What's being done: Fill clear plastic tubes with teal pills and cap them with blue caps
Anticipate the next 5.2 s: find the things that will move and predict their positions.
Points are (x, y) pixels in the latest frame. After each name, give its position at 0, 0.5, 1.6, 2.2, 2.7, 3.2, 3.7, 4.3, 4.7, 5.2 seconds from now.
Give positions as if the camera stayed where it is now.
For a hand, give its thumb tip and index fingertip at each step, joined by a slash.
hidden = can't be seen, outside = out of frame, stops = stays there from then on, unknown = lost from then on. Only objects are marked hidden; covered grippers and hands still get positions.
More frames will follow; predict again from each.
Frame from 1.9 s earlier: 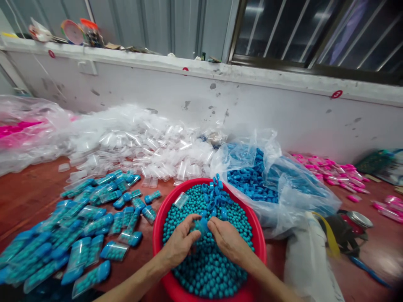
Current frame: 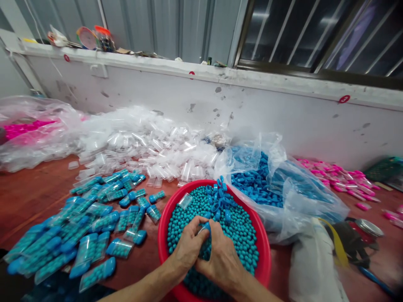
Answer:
clear tube of teal pills: (205, 240) (150, 211) (139, 218) stops
blue cap: (207, 226) (147, 205) (142, 212) stops
clear plastic tube: (185, 201) (185, 201) (202, 232) (202, 237) (203, 232) (202, 229) (198, 228) (199, 228) (197, 231) (200, 228)
blue cap: hidden hidden hidden (216, 197) (213, 220) (209, 214) (215, 215) (204, 218) (201, 223) (203, 220)
left hand: (212, 229)/(212, 226) (154, 208)/(155, 198) (199, 242)/(201, 235) (209, 236)/(205, 226) (208, 229)/(204, 221) (209, 226)/(205, 223) (205, 221)/(201, 220) (206, 225)/(203, 212) (203, 224)/(202, 218) (205, 221)/(205, 217)
right hand: (198, 255)/(204, 223) (205, 237)/(200, 220) (225, 238)/(221, 235) (219, 209)/(214, 206) (219, 224)/(216, 228) (209, 218)/(209, 215) (217, 222)/(210, 212) (210, 222)/(206, 232) (206, 226)/(202, 233) (212, 218)/(207, 205)

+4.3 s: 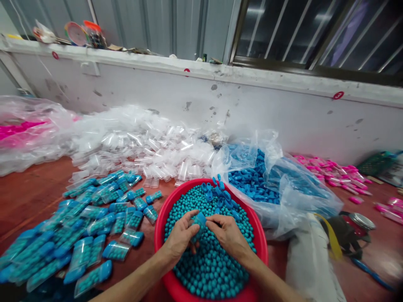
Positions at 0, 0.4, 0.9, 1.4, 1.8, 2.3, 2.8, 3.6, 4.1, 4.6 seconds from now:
clear plastic tube: (196, 228) (195, 231) (197, 228) (201, 235) (203, 237) (201, 241) (167, 231) hidden hidden hidden
blue cap: (201, 218) (198, 223) (200, 220) (200, 220) (201, 222) (199, 227) (171, 216) hidden hidden hidden
pile of blue-capped pill tubes: (82, 223) (82, 223) (82, 223) (82, 223) (82, 223) (82, 223) (82, 223) (82, 229) (67, 231) (81, 214)
left hand: (203, 225)/(200, 212) (200, 224)/(200, 217) (202, 221)/(202, 216) (206, 223)/(206, 219) (206, 225)/(208, 220) (204, 229)/(206, 227) (169, 212)/(174, 210) (156, 208)/(158, 200) (85, 285)/(103, 263) (60, 199)/(60, 192)
right hand: (207, 222)/(203, 231) (203, 226)/(199, 232) (209, 218)/(204, 205) (196, 249)/(197, 215) (196, 252)/(198, 217) (194, 253)/(199, 220) (202, 231)/(206, 207) unknown

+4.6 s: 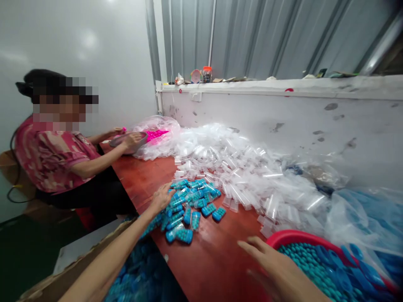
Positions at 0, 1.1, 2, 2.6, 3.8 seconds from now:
pile of blue-capped pill tubes: (181, 207) (188, 217) (185, 224) (181, 239) (140, 255)
left hand: (174, 189)/(173, 183) (167, 213)/(168, 206) (187, 188)/(186, 185) (166, 219)/(165, 214) unknown
right hand: (241, 254)/(227, 234) (192, 187)/(192, 179) unknown

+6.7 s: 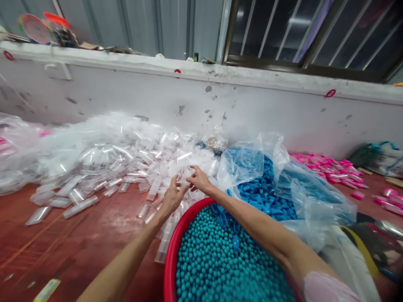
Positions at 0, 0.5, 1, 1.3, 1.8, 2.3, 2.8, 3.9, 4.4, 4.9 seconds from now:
bunch of empty clear tubes: (183, 180) (197, 200) (206, 212) (211, 221) (210, 234) (194, 230) (194, 230) hidden hidden hidden
bunch of empty clear tubes: hidden hidden hidden hidden hidden (144, 208) (148, 197) (193, 225) (198, 234) (198, 234)
left hand: (185, 185)/(177, 175) (197, 212)/(192, 185) (201, 234)/(194, 204) (212, 227)/(207, 211) (190, 231)/(188, 217) (136, 211)/(134, 207) (149, 196)/(149, 194) (195, 243)/(198, 226) (193, 262)/(196, 250) (147, 234)/(143, 220)
right hand: (188, 179)/(188, 168) (194, 193)/(193, 193) (215, 191)/(217, 196) (218, 212)/(213, 209) (242, 222)/(238, 221) (206, 215)/(200, 215) (204, 213)/(197, 210) (214, 214)/(204, 202) (212, 230)/(209, 237) (190, 203)/(185, 205)

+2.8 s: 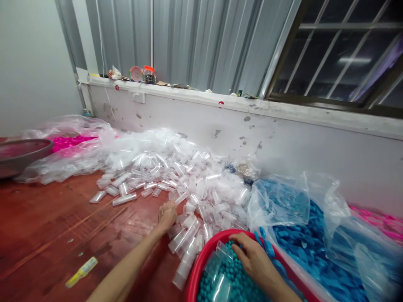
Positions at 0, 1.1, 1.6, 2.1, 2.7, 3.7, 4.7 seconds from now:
bunch of empty clear tubes: (176, 207) (219, 254) (223, 268) (222, 268) (222, 268) hidden hidden
bunch of empty clear tubes: hidden (189, 237) (189, 237) (189, 237) (188, 226) (230, 273) (222, 300)
left hand: (177, 206)/(177, 205) (222, 276)/(226, 257) (216, 301)/(219, 287) (171, 246)/(169, 229) (183, 233)/(182, 233) (222, 291)/(227, 267) outside/(233, 283)
right hand: (233, 244)/(225, 238) (244, 250)/(234, 231) (241, 269)/(236, 278) (219, 228)/(213, 227) (192, 223)/(193, 218) (247, 276)/(253, 277) outside

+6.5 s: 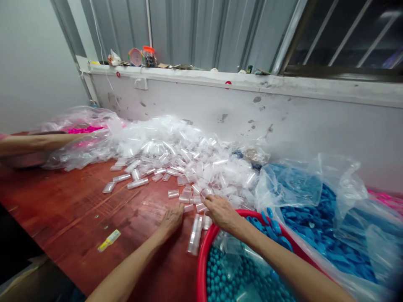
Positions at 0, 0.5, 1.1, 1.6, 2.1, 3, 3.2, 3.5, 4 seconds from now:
bunch of empty clear tubes: (195, 212) (209, 219) (250, 240) (262, 257) (262, 257) hidden hidden hidden hidden
bunch of empty clear tubes: hidden hidden hidden (202, 219) (194, 211) (238, 241) (246, 240) (248, 248) (251, 262)
left hand: (183, 212)/(186, 213) (212, 233)/(215, 223) (211, 235)/(215, 225) (205, 233)/(202, 226) (201, 219)/(199, 203) (235, 261)/(235, 244) (244, 267)/(241, 226) (255, 284)/(251, 236) (270, 276)/(252, 236)
right hand: (206, 212)/(203, 209) (216, 224)/(212, 225) (257, 240)/(246, 222) (261, 247)/(253, 234) (237, 235)/(226, 223) (258, 233)/(254, 227) (258, 254)/(253, 228) (265, 260)/(258, 256) (258, 276)/(249, 266)

